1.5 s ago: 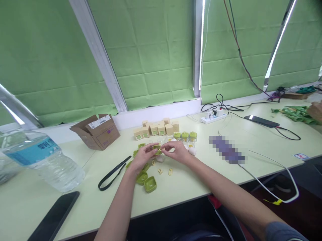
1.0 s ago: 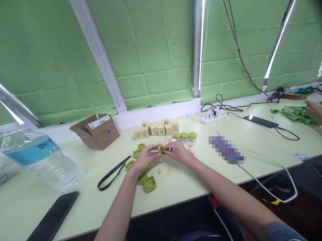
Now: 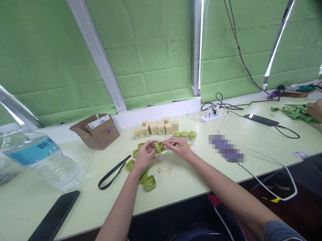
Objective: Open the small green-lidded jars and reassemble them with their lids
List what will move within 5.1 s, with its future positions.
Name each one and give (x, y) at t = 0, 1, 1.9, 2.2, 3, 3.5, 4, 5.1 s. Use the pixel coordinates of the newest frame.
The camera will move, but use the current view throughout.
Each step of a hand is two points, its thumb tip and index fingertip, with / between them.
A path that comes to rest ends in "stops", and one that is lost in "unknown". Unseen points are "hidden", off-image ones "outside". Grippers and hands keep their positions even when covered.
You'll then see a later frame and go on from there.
green square lid: (159, 147) (163, 148) (159, 147) (153, 144) (155, 145) (156, 145) (156, 145) (152, 144)
white rounded insert: (160, 157) (160, 157) (160, 157) (159, 157) (161, 145) (161, 146) stops
small yellow clip: (161, 146) (158, 151) (155, 149) (154, 148) (152, 146) hidden hidden hidden
left hand: (160, 147)/(158, 142) (159, 151)/(161, 144) (155, 145)/(155, 149) (151, 142)/(150, 142) (159, 147)/(157, 141) (161, 148)/(158, 142) (159, 147)/(160, 141) (157, 146)/(160, 142)
right hand: (165, 144)/(162, 143) (163, 149)/(163, 153) (163, 148)/(162, 152) (161, 163)/(159, 154) (161, 148)/(162, 141) (161, 149)/(162, 144) (161, 151)/(159, 145) (160, 150)/(157, 143)

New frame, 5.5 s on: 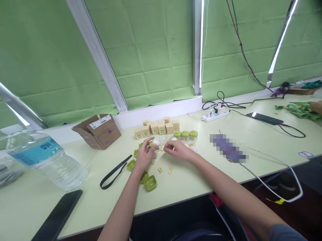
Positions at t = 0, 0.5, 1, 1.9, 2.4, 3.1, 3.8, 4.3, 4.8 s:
green square lid: (151, 144) (146, 146) (145, 144) (155, 145) (156, 144) (158, 145) (167, 135) (151, 132) (153, 138)
white rounded insert: (156, 143) (150, 145) (150, 141) (161, 146) (160, 145) (163, 145) (167, 142) hidden hidden
small clear jar: hidden (161, 147) (161, 142) (164, 146) (164, 145) (164, 145) (167, 144) (151, 137) (153, 138)
left hand: (157, 145)/(155, 139) (150, 142)/(147, 139) (150, 142)/(148, 138) (159, 150)/(156, 140) (157, 146)/(154, 140) (159, 149)/(157, 142) (142, 140)/(145, 138) (134, 147)/(138, 146) (139, 148)/(143, 149)
right hand: (163, 151)/(164, 153) (164, 150)/(160, 147) (162, 142)/(162, 143) (162, 151)/(159, 140) (161, 151)/(159, 141) (160, 152)/(158, 141) (164, 139)/(165, 133) (153, 137)/(151, 131) (155, 140)/(152, 140)

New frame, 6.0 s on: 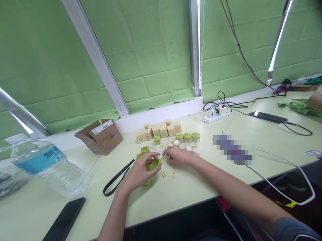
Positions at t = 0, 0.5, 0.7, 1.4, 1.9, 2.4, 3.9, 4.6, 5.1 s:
green square lid: (154, 164) (156, 149) (156, 150) (161, 152) (163, 152) (161, 150) (165, 150) (155, 148) (157, 149)
small yellow clip: (164, 157) (165, 148) (163, 145) (164, 151) hidden hidden (160, 151) (151, 151) (152, 152)
left hand: (159, 167)/(161, 156) (163, 152)/(159, 144) (163, 153)/(159, 144) (163, 155)/(163, 145) (166, 156)/(166, 147) (166, 154)/(164, 145) (158, 149)/(160, 151) (161, 151)/(158, 143) (162, 152)/(160, 144)
right hand: (170, 160)/(163, 157) (167, 150)/(167, 150) (165, 147)/(163, 144) (165, 153)/(164, 151) (166, 152)/(166, 156) (163, 152)/(162, 153) (167, 148)/(173, 154) (179, 143)/(182, 145) (183, 149)/(189, 146)

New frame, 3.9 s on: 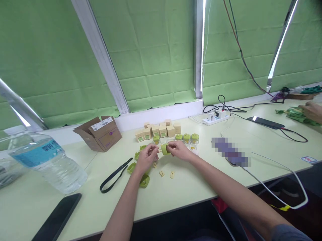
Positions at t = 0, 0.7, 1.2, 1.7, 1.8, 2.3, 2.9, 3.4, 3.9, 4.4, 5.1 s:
green square lid: (165, 149) (155, 147) (156, 148) (158, 149) (158, 148) (159, 150) (157, 148) (158, 145) (157, 148) hidden hidden
white rounded insert: (187, 151) (187, 151) (187, 151) (185, 153) (185, 152) (169, 143) (163, 147) stops
small yellow clip: (159, 150) (151, 150) (152, 151) hidden hidden hidden hidden hidden hidden hidden hidden
left hand: (158, 148)/(159, 150) (160, 149)/(158, 142) (162, 151)/(160, 143) (163, 152)/(161, 144) (163, 152)/(161, 144) (163, 153)/(161, 144) (163, 152)/(161, 145) (161, 148)/(160, 142) (159, 149)/(160, 144) (159, 147)/(160, 143) (159, 146)/(161, 142)
right hand: (167, 147)/(172, 153) (179, 143)/(182, 146) (182, 149)/(188, 146) (181, 150)/(188, 146) (183, 151)/(187, 147) (168, 144)/(166, 140) (164, 151)/(161, 146) (163, 151)/(160, 143) (161, 151)/(157, 145) (161, 151)/(158, 144) (162, 150)/(159, 144)

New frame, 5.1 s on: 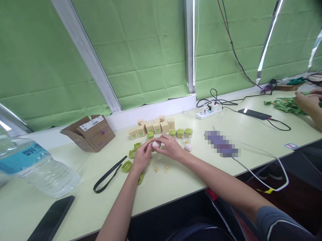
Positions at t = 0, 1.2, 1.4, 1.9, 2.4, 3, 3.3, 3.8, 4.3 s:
green square lid: hidden (152, 143) (150, 143) (149, 144) (149, 142) (142, 144) (144, 143) (146, 145) (152, 144)
white rounded insert: (155, 145) (157, 143) (155, 144) (154, 144) (153, 143) (146, 144) (149, 143) (151, 145) (157, 144)
small clear jar: hidden hidden hidden hidden hidden (173, 142) (173, 143) (160, 142) (159, 143)
left hand: (152, 144)/(154, 139) (156, 148)/(153, 138) (155, 148)/(152, 138) (154, 147)/(152, 137) (152, 146)/(149, 137) (147, 142)/(142, 141) (151, 145)/(147, 138) (152, 146)/(149, 141) (156, 149)/(153, 139)
right hand: (155, 147)/(152, 141) (158, 143)/(153, 141) (161, 140)/(156, 142) (160, 142)/(155, 142) (162, 144)/(157, 143) (173, 135)/(175, 136) (172, 146)/(174, 139) (161, 147)/(158, 136) (160, 140)/(157, 143)

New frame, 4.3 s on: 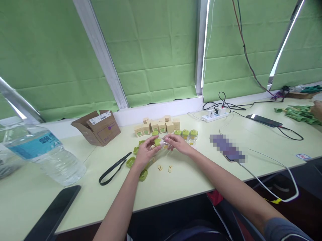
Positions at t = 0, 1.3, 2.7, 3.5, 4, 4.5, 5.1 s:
green square lid: (157, 142) (156, 140) (148, 135) stops
green square lid: (143, 175) (143, 175) (143, 175) (143, 175) (143, 175) (143, 165) (160, 141)
white rounded insert: (163, 142) (159, 144) (149, 139) (149, 139) (149, 139) (149, 139) hidden
small clear jar: (165, 142) (160, 144) (149, 140) stops
small yellow clip: (159, 167) (159, 167) (159, 167) (156, 156) (156, 155) (159, 151) (163, 142)
left hand: (162, 147)/(159, 137) (160, 144)/(156, 134) (147, 153)/(144, 157) (158, 159)/(158, 157) (153, 161)/(147, 162) (147, 172)/(145, 167) (164, 147)/(163, 137)
right hand: (166, 139)/(163, 141) (163, 137)/(159, 141) (176, 143)/(175, 146) (157, 152)/(157, 157) (158, 156)/(158, 155) (160, 155)/(160, 152) (165, 141)/(165, 139)

